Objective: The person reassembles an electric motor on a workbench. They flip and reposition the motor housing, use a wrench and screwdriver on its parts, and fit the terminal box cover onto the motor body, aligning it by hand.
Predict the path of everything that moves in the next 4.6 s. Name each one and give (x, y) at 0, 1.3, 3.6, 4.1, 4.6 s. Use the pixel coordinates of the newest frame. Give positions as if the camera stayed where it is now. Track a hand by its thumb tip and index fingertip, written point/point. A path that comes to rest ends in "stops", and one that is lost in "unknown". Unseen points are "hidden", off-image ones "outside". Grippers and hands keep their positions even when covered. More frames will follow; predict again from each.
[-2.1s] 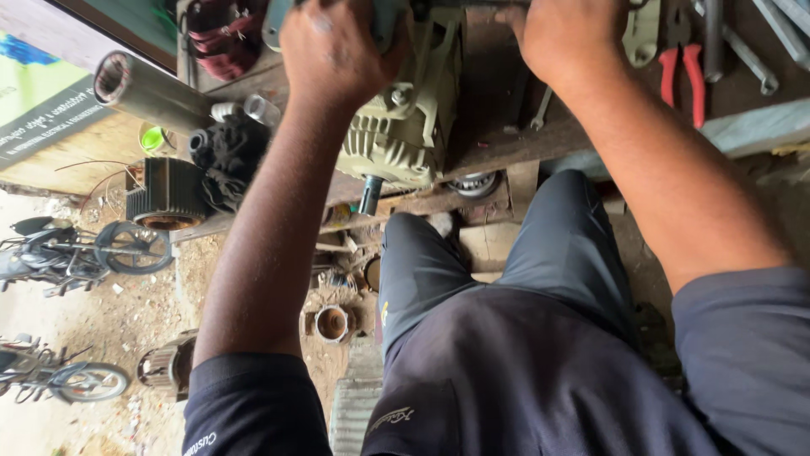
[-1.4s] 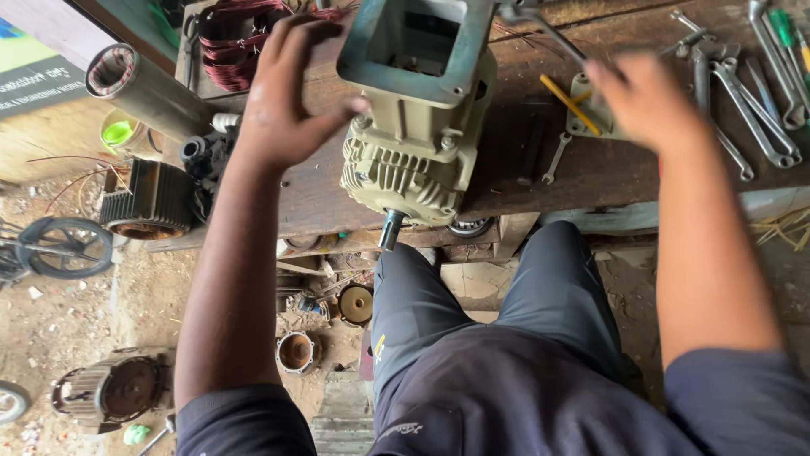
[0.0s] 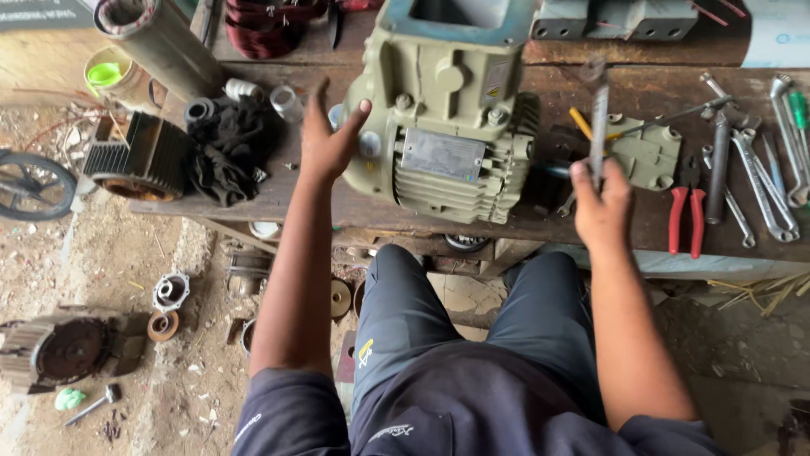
long steel ring wrench: (597, 146) (615, 40) (595, 66) (550, 116) (616, 99)
left hand: (368, 106)/(324, 75) (486, 196)/(468, 164) unknown
right hand: (578, 167)/(585, 172) (633, 48)/(632, 33) (591, 69)/(634, 50) (556, 143)/(564, 113) (624, 114)/(628, 96)

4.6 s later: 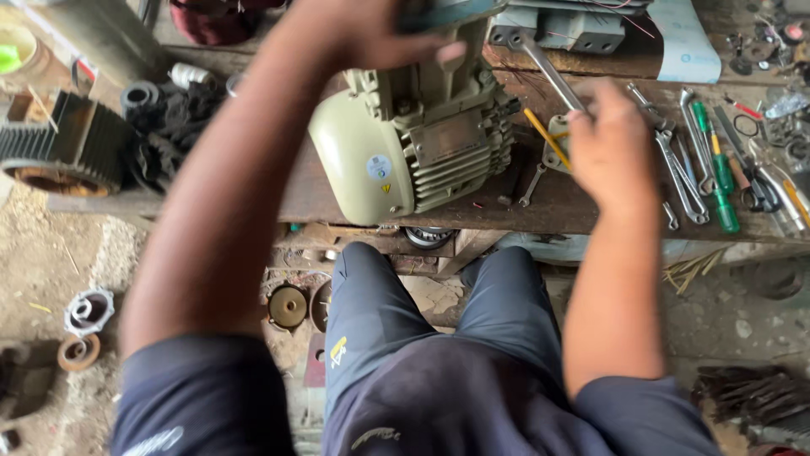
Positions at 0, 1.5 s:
long steel ring wrench: (570, 96) (510, 53)
left hand: (452, 57)/(424, 36) (450, 78)/(403, 78)
right hand: (577, 110)/(580, 94) (516, 51)/(553, 58)

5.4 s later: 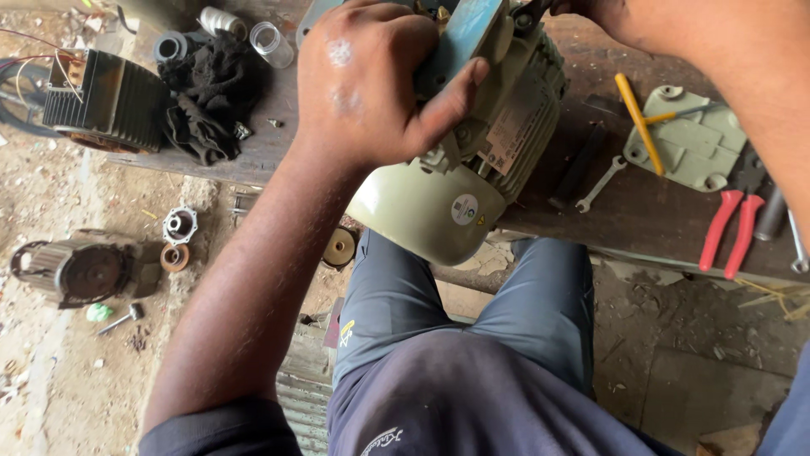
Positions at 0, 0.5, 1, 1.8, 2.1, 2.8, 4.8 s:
pale green electric motor with blue-rimmed terminal box: (456, 139) (448, 139) (450, 125) (446, 146) (442, 153) (442, 141) (450, 135)
long steel ring wrench: hidden hidden outside (500, 75) (520, 84) (573, 206) (567, 128)
left hand: (468, 75)/(418, 70) (472, 50)/(422, 47) (458, 62)/(400, 59) (460, 70)/(406, 66) (473, 68)/(420, 65) (480, 47)/(426, 40) (483, 38)/(447, 6)

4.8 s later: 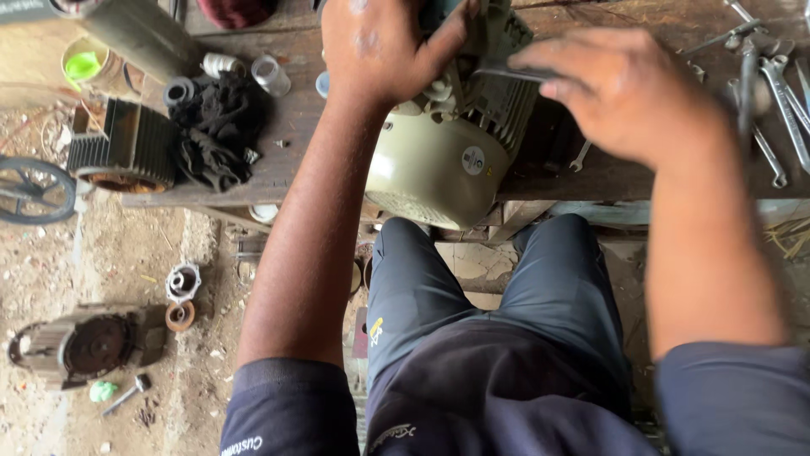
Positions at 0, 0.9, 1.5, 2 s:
long steel ring wrench: (551, 77) (501, 40) (570, 178) (570, 169)
left hand: (467, 14)/outside (473, 23)/(432, 18) (473, 16)/outside (476, 13)/(428, 23)
right hand: (544, 87)/(527, 58) (541, 40)/(508, 36) (497, 138)/(492, 94) (525, 145)/(505, 97)

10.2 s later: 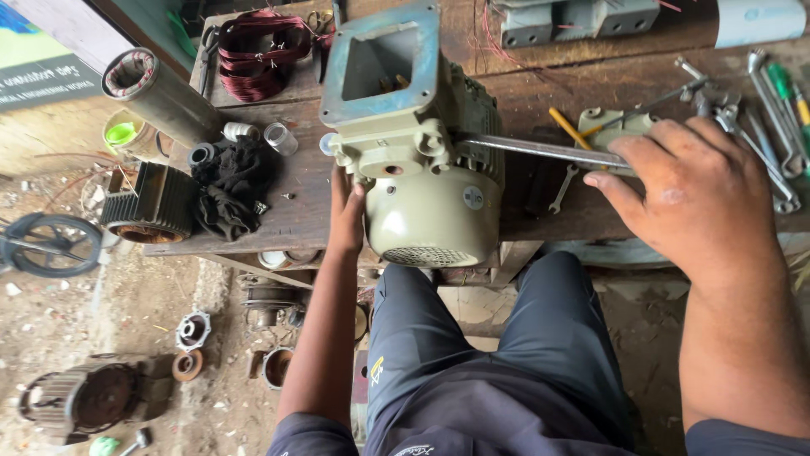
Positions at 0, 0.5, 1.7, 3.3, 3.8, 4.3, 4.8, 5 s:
pale green electric motor with blue-rimmed terminal box: (420, 146) (436, 149) (427, 110) (439, 142) (444, 149) (442, 147) (441, 145) (443, 151)
long steel ring wrench: (570, 155) (583, 125) hidden (511, 79) (529, 70) (525, 74) stops
left hand: (360, 188)/(343, 151) (379, 183)/(364, 155) (419, 160)/(420, 161) (463, 67)/(405, 71) (457, 52)/(411, 60) unknown
right hand: (597, 178)/(621, 142) (614, 140)/(645, 128) (702, 207)/(729, 185) (509, 87)/(540, 64) (527, 79)/(563, 46) unknown

